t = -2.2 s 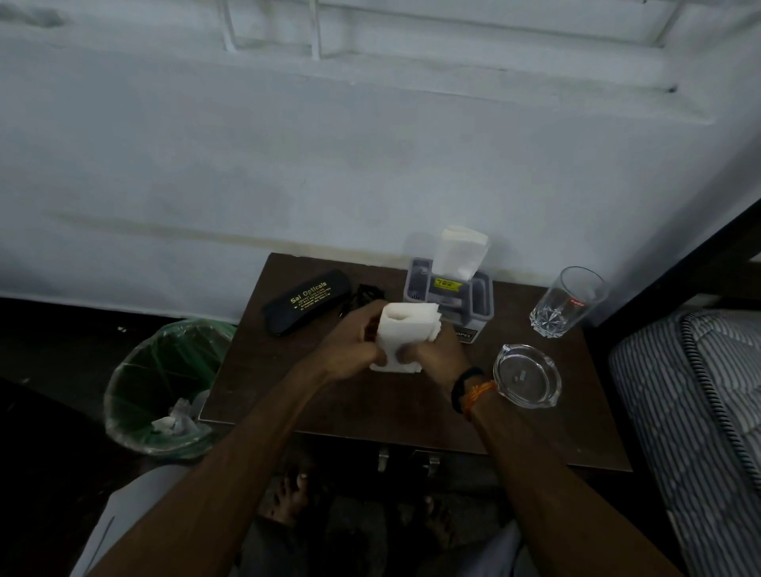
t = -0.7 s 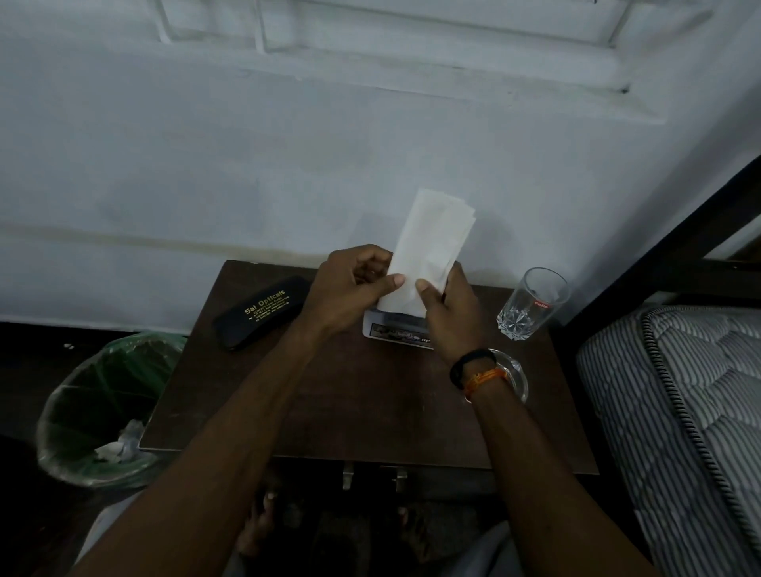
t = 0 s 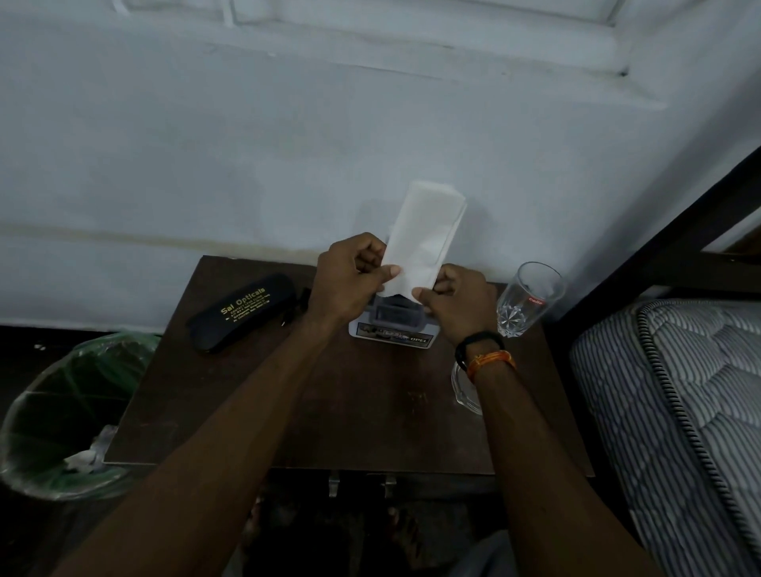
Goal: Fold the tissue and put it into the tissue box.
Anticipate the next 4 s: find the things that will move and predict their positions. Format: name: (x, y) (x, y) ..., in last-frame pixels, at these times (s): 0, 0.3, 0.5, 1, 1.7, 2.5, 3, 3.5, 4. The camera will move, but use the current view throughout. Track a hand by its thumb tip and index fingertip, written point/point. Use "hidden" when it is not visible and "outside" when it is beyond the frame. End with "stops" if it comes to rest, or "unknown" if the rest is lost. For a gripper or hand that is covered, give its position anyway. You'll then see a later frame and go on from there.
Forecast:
folded white tissue: (422, 240) (418, 249) (417, 253) (415, 260) (408, 270) (404, 268) (408, 273) stops
left hand: (399, 268)/(386, 264) (398, 281)/(383, 280) (395, 287)/(380, 284) (390, 291)/(373, 291) (394, 282)/(378, 273) (394, 279)/(384, 264) (399, 287)/(381, 281) (394, 278)/(382, 270) (400, 279)/(382, 264)
right hand: (412, 292)/(422, 290) (413, 292)/(421, 290) (410, 294)/(420, 293) (418, 297)/(424, 283) (412, 288)/(425, 294) (405, 276)/(414, 271) (412, 274)/(421, 267) (411, 273)/(420, 263) (415, 283)/(422, 269)

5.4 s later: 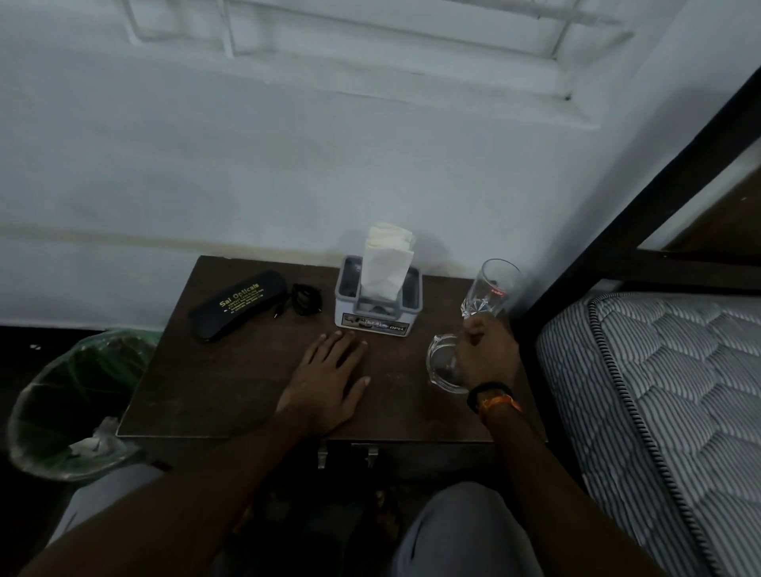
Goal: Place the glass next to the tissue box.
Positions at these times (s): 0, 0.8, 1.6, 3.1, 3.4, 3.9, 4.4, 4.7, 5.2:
clear drinking glass: (490, 292) (490, 287) (490, 301) (466, 344) (470, 338) (478, 297) (480, 280) stops
round glass ashtray: (449, 363) (449, 363) (449, 363) (451, 363) (456, 355) (463, 317) (465, 299) stops
right hand: (467, 336)/(464, 326) (456, 283)/(511, 289) (460, 298)/(510, 290) (420, 373)/(470, 347) (430, 366)/(474, 344) (439, 321)/(472, 302) (442, 309)/(474, 287) (439, 307)/(469, 283) (418, 336)/(438, 324)

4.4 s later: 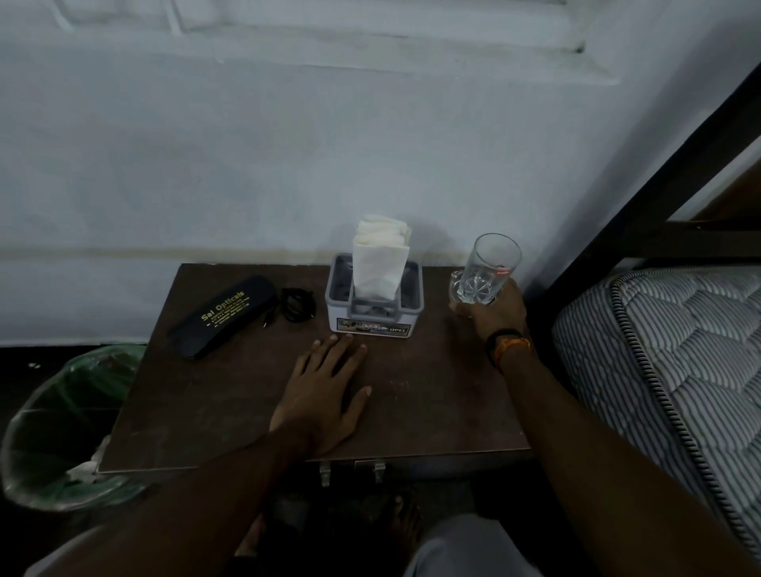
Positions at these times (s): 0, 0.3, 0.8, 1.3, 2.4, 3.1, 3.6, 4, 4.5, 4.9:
gray plastic tissue box: (375, 303) (375, 303) (375, 303) (374, 304) (391, 288) stops
black glasses case: (222, 315) (222, 315) (222, 315) (222, 315) (222, 315) (222, 315) (220, 314) (221, 310) (218, 293) (227, 287)
coiled black cable: (296, 305) (296, 305) (296, 305) (296, 305) (296, 305) (296, 305) (291, 307) (286, 300) (307, 290) (316, 286)
left hand: (367, 385)/(364, 344) (367, 386)/(362, 343) (369, 385)/(364, 343) (342, 374)/(337, 356) (374, 335)/(348, 286) (336, 333)/(340, 314) (223, 341)/(206, 306) (219, 332)/(211, 296) (208, 316)/(207, 277) (198, 308)/(223, 266)
right hand: (447, 306)/(482, 278) (443, 303)/(475, 274) (421, 339)/(444, 323) (387, 337)/(411, 323) (408, 320)/(431, 302) (390, 307)/(385, 312) (282, 320)/(294, 294) (269, 325)/(266, 305) (305, 318)/(287, 290) (318, 313)/(301, 283)

